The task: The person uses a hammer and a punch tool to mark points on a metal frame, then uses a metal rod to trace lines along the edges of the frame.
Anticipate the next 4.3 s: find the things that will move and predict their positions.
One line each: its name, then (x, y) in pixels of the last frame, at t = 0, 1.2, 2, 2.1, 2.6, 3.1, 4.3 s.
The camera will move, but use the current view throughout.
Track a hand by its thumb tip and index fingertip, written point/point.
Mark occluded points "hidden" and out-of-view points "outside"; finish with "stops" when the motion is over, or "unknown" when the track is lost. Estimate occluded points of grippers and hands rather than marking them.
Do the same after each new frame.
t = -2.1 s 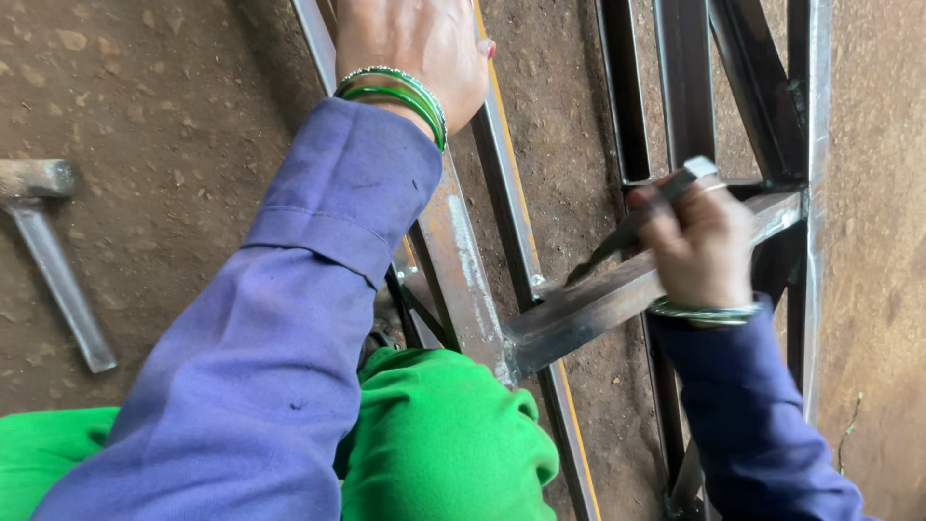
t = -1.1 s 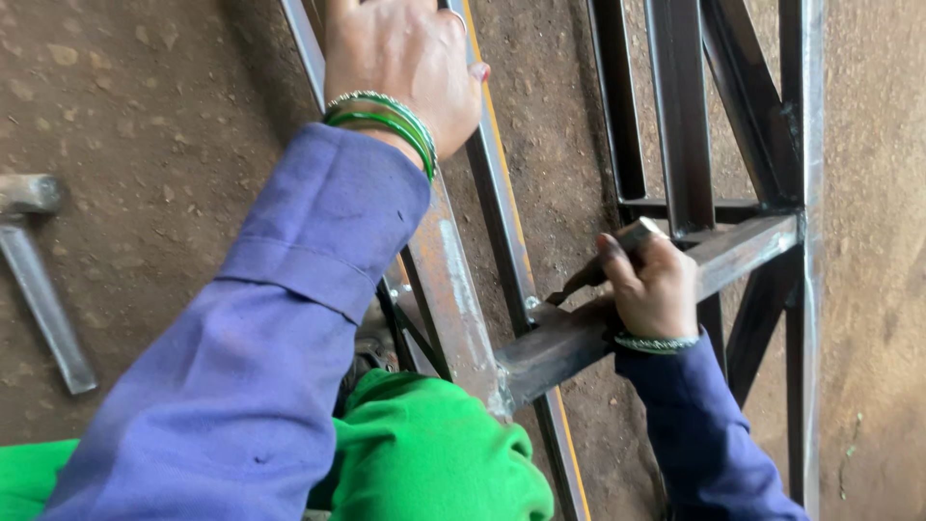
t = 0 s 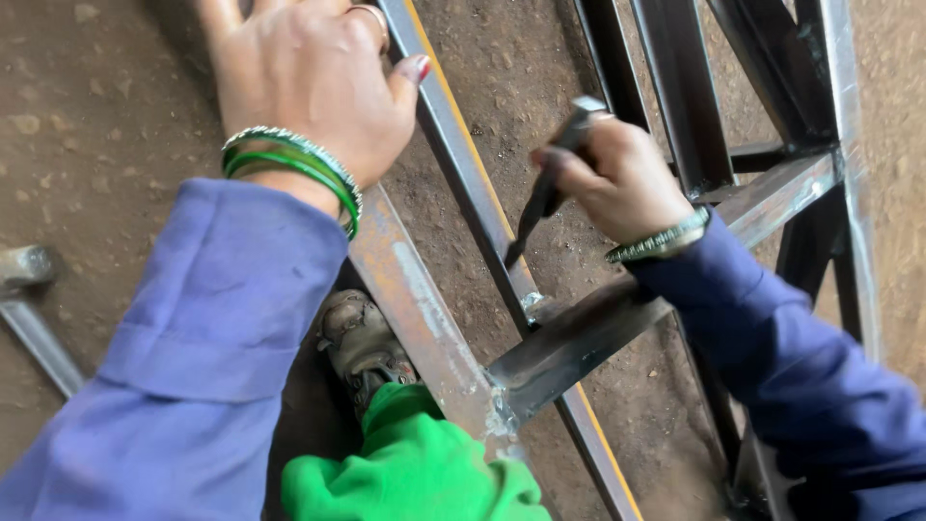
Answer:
steel drill bit punch: (550, 182) (635, 175) (655, 220) (693, 236) (701, 257) (764, 236) (619, 180)
metal-handled hammer: (25, 313) (25, 313) (25, 313) (25, 313) (25, 313) (25, 313) (103, 378)
left hand: (411, 60)/(371, 49) (361, 91)/(347, 86) (584, 197)/(600, 140) (537, 176)/(541, 120) (527, 178)/(514, 130) (538, 177)/(527, 124) (95, 334)/(93, 352)
right hand: (546, 163)/(562, 170) (615, 183)/(623, 191) (628, 212)/(663, 201) (667, 218)/(699, 215) (670, 235)/(697, 232) (733, 241)/(755, 236) (659, 155)/(659, 120)

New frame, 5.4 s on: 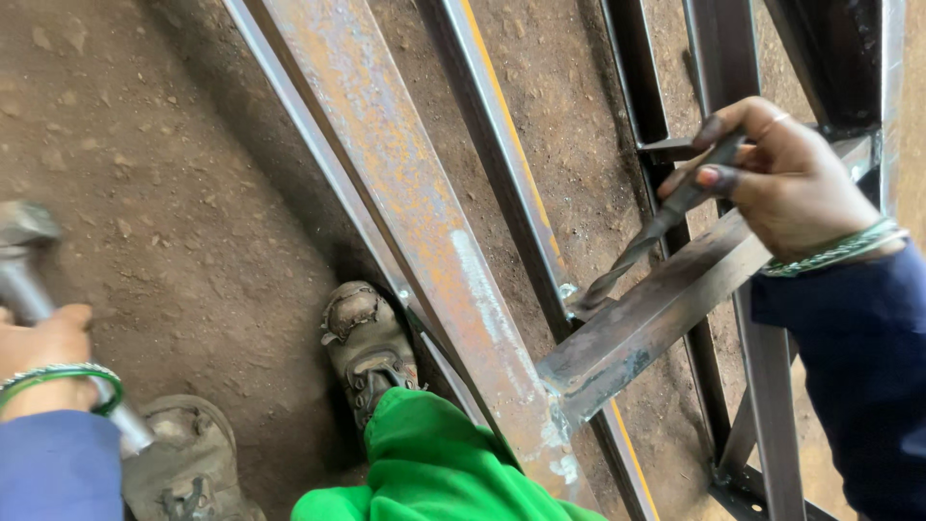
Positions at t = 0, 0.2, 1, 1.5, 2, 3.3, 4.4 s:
steel drill bit punch: (663, 220) (665, 217) (667, 223) (642, 222) (254, 230) (906, 226) (686, 219)
metal-handled hammer: (135, 282) (168, 259) (254, 245) (254, 245) (254, 245) outside (801, 383)
right hand: (712, 163)/(709, 138) (706, 169)/(710, 147) (734, 175)/(730, 156) (674, 265)/(709, 145) (731, 289)/(771, 231) outside/(841, 121) (746, 379)/(750, 363)

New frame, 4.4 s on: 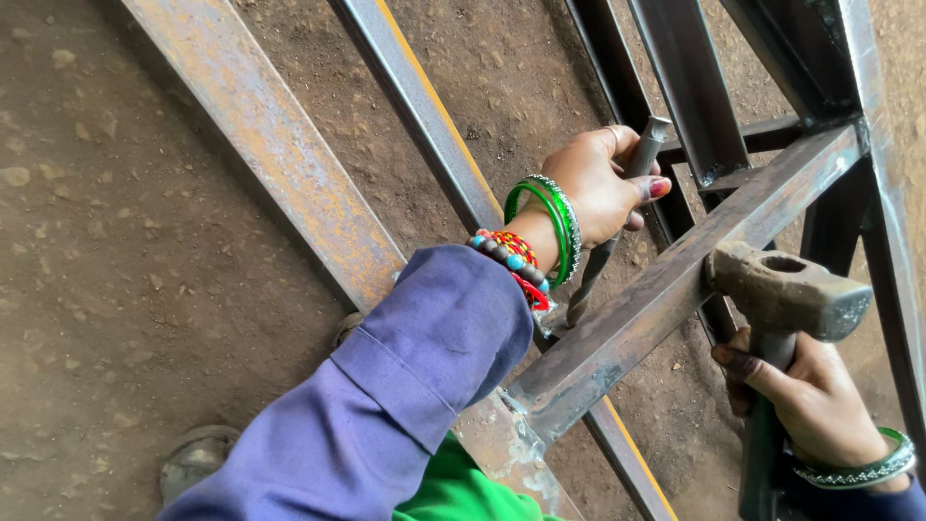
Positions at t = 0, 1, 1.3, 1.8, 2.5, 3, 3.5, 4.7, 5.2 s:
metal-handled hammer: (774, 347) (809, 278) outside (852, 88) (783, 134) (818, 134) (834, 138) (837, 171) (891, 149)
left hand: (667, 182)/(653, 171) (645, 211)/(633, 189) (647, 226)/(629, 201) (651, 234)/(636, 211) (665, 230)/(651, 203) (667, 231)/(650, 207) (667, 230)/(657, 207) (651, 220)/(652, 196) (647, 234)/(649, 214)
right hand: (736, 356)/(740, 339) (787, 278)/(799, 233) (883, 137)/(883, 121) (793, 139)/(824, 99) (756, 162)/(785, 108) (773, 168)/(813, 121) (790, 166)/(819, 120) (790, 210)/(814, 154) (842, 166)/(856, 140)

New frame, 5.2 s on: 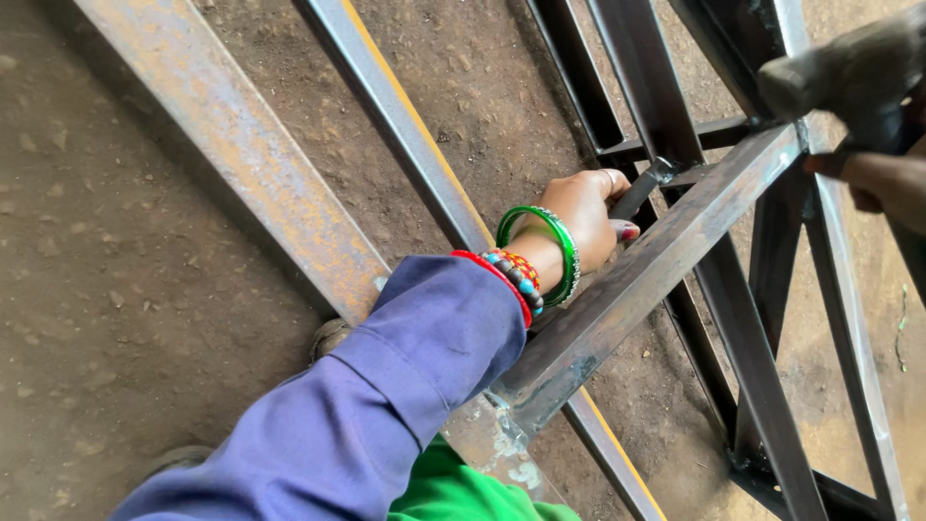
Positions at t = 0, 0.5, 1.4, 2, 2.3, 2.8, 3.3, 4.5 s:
steel drill bit punch: (611, 226) (615, 237) (619, 222) (618, 215) (619, 218) (617, 217) (621, 216) (590, 191)
metal-handled hammer: (880, 130) (819, 127) (864, 146) (861, 125) (868, 169) (884, 165) outside (787, 305)
left hand: (631, 230)/(632, 208) (633, 243)/(636, 216) (643, 232)/(641, 210) (632, 221)/(642, 199) (635, 221)/(646, 200) (634, 225)/(644, 203) (631, 227)/(643, 205) (620, 196)/(586, 148)
right hand: (829, 148)/(844, 120) (774, 174)/(792, 114) (790, 181)/(825, 130) (791, 163)/(819, 155) (795, 195)/(805, 201) (801, 186)/(810, 204) (785, 195)/(809, 156) (747, 321)/(769, 285)

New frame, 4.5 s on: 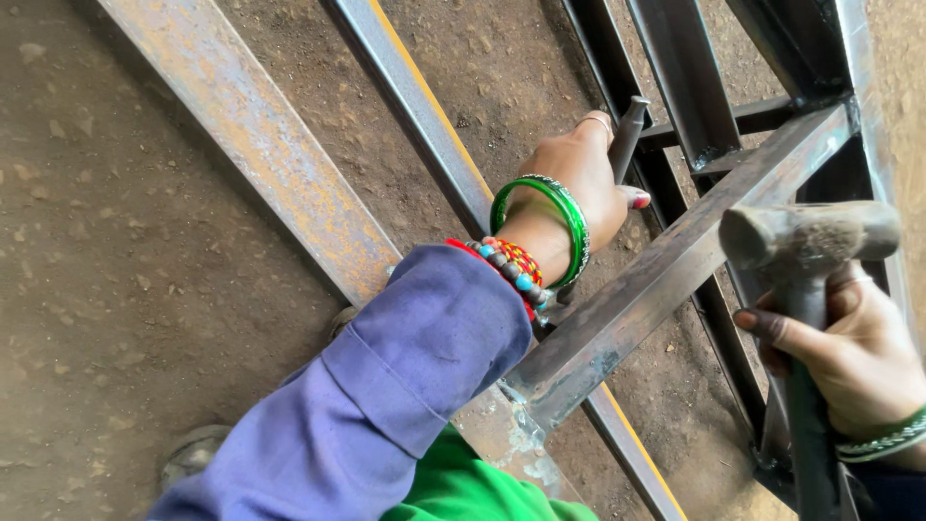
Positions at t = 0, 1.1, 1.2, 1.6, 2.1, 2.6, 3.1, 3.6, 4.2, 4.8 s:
steel drill bit punch: (605, 188) (615, 211) (610, 217) (612, 226) (622, 227) (620, 224) (619, 233) (605, 223) (626, 219) (634, 235)
metal-handled hammer: (803, 307) (737, 295) (751, 293) (845, 188) (850, 224) (853, 250) (869, 357) (859, 196) (840, 309) (840, 290)
left hand: (636, 193)/(602, 145) (638, 231)/(626, 170) (642, 234)/(625, 178) (634, 238)/(623, 192) (638, 240)/(637, 193) (641, 236)/(637, 184) (637, 241)/(634, 199) (635, 227)/(623, 186) (654, 231)/(646, 177) (643, 239)/(654, 196)
right hand: (761, 322)/(785, 286) (688, 302)/(712, 268) (709, 302)/(734, 266) (775, 281)/(786, 249) (778, 261)/(780, 238) (795, 271)/(817, 300) (804, 256)/(814, 270) (803, 258)/(798, 257) (783, 326)/(790, 339) (786, 307)/(789, 312)

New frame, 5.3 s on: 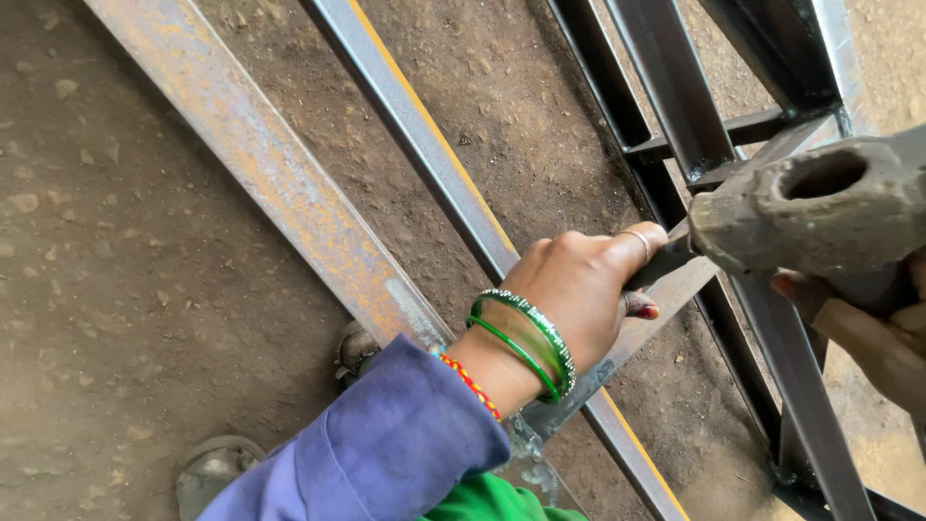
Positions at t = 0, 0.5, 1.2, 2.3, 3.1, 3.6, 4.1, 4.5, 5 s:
steel drill bit punch: (637, 278) (610, 262) (637, 282) (587, 224) (553, 208) (561, 228) (562, 198) (583, 203) (601, 218)
metal-handled hammer: (839, 239) (822, 274) (871, 229) (722, 406) (683, 427) (666, 427) (676, 422) (686, 424) (685, 423)
left hand: (649, 284)/(659, 244) (637, 278)/(643, 230) (642, 285)/(657, 251) (620, 215)/(585, 181) (569, 201)/(560, 180) (588, 221)/(568, 195) (601, 183)/(552, 147) (611, 193)/(579, 158) (629, 207)/(606, 169)
right hand: (813, 299)/(797, 262) (809, 329)/(800, 305) (787, 287)/(791, 272) (681, 435)/(703, 386) (635, 450)/(651, 413) (625, 453)/(640, 427) (635, 452)/(649, 408) (647, 448)/(660, 414) (645, 449)/(660, 406)

